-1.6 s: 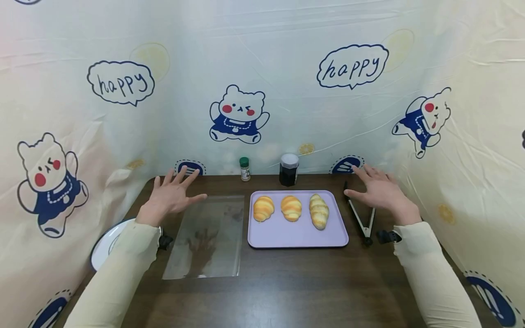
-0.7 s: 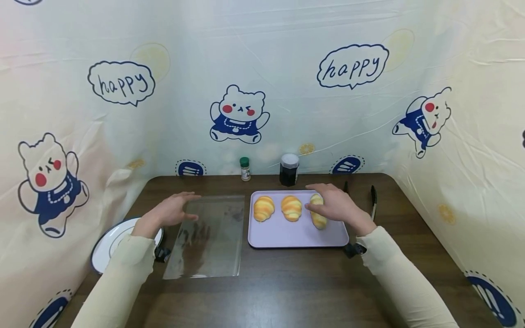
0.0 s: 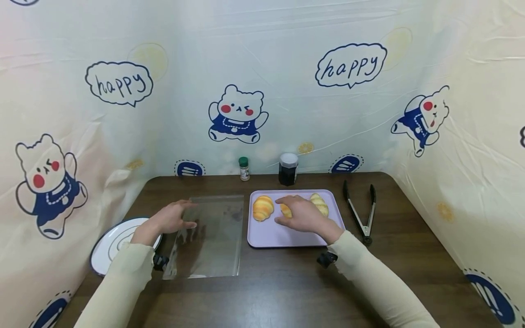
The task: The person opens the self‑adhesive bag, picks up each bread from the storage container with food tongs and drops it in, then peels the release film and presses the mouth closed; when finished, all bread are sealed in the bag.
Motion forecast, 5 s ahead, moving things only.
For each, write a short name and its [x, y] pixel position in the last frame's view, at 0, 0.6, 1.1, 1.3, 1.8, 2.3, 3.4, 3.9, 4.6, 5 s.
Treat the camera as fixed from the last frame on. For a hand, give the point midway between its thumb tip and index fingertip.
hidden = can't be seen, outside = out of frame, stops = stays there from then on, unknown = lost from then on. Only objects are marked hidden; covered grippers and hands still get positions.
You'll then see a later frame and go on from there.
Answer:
clear plastic bag: [210, 235] [210, 235] [210, 235] [210, 235] [211, 235] [211, 239] [208, 242] [206, 241] [217, 240] [222, 240]
left hand: [189, 215] [188, 217] [188, 217] [189, 219] [191, 222] [190, 225] [189, 218] [189, 210] [207, 207] [214, 208]
right hand: [268, 211] [245, 221] [237, 229] [233, 232] [229, 237] [229, 242] [228, 237] [247, 214] [254, 206] [250, 211]

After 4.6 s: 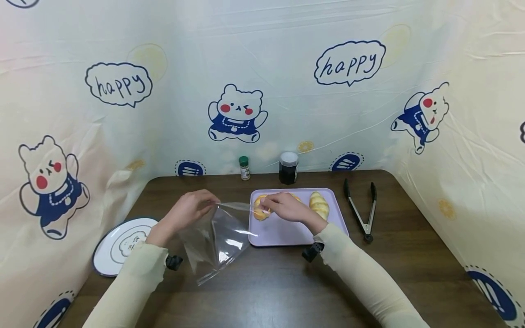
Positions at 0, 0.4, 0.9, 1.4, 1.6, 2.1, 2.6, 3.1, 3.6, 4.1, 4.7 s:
clear plastic bag: [217, 239] [223, 239] [221, 239] [222, 244] [225, 241] [230, 232] [228, 229] [230, 224] [225, 221] stops
left hand: [208, 206] [214, 207] [216, 208] [221, 209] [230, 210] [242, 215] [241, 215] [236, 214] [225, 209] [228, 208] [230, 212]
right hand: [254, 205] [250, 210] [250, 212] [249, 208] [247, 207] [244, 209] [244, 208] [248, 207] [252, 205] [249, 206] [247, 207]

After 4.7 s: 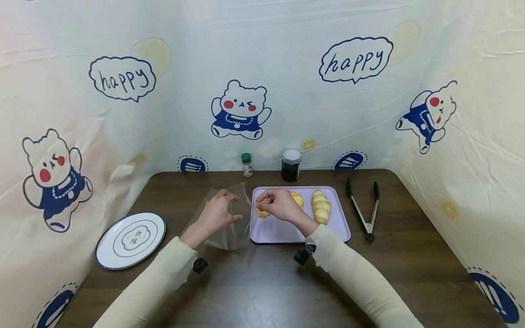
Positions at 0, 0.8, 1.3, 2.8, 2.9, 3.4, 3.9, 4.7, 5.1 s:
clear plastic bag: [223, 219] [220, 215] [221, 216] [218, 217] [218, 217] [214, 217] stops
left hand: [232, 209] [227, 208] [225, 207] [225, 206] [224, 206] [221, 206] stops
right hand: [249, 205] [246, 213] [254, 206] [308, 191] [314, 191] [342, 197] [357, 210] [366, 215] [366, 208]

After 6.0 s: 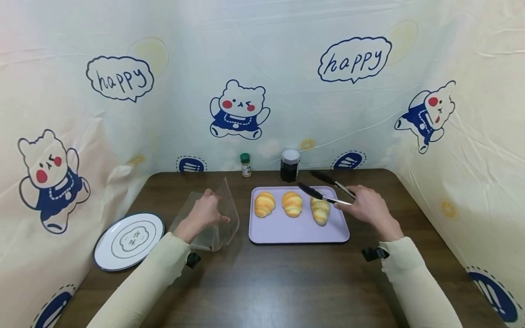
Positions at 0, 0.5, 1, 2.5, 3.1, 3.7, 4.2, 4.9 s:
black-tipped metal tongs: [337, 194] [307, 199] [299, 206] [289, 199] [274, 203] [276, 206] [280, 207] [275, 206]
orange striped croissant: [264, 204] [264, 204] [264, 204] [254, 194] [236, 200] [239, 206] [246, 208] [238, 206]
right hand: [336, 198] [305, 202] [293, 209] [291, 203] [277, 206] stops

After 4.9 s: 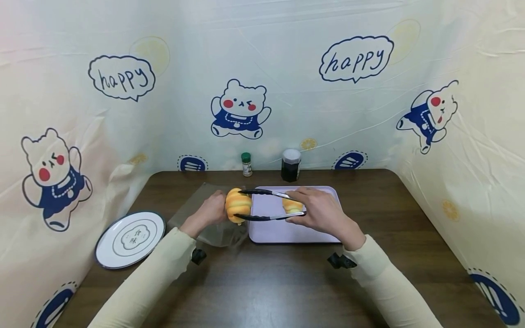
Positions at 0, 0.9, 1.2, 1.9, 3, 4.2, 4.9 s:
black-tipped metal tongs: [275, 206] [279, 209] [278, 211] [281, 213] [284, 216] [282, 211] [278, 211]
orange striped croissant: [238, 205] [245, 210] [246, 214] [247, 215] [247, 217] [246, 212] [245, 211]
left hand: [219, 211] [229, 206] [231, 206] stops
right hand: [279, 208] [279, 211] [278, 212] [279, 216] [282, 220] [280, 214] [278, 215]

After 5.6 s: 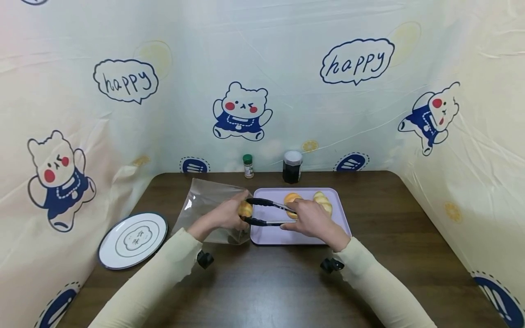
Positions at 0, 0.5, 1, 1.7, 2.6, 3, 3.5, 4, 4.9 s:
clear plastic bag: [212, 211] [217, 214] [216, 214] [215, 215] [217, 215] [218, 214] [221, 214] [223, 214] [220, 218]
black-tipped metal tongs: [279, 214] [282, 218] [281, 218] [281, 220] [277, 216] [270, 217] [262, 216] [261, 215] [275, 215]
orange striped croissant: [245, 210] [246, 215] [245, 217] [244, 216] [243, 213] [232, 204] [226, 207] [223, 207] hidden
left hand: [239, 210] [237, 212] [236, 211] [236, 213] [243, 211] [247, 209] [251, 209] [252, 209] [241, 209]
right hand: [276, 217] [280, 221] [279, 222] [279, 223] [274, 220] [270, 219] [264, 219] [259, 220] [272, 217]

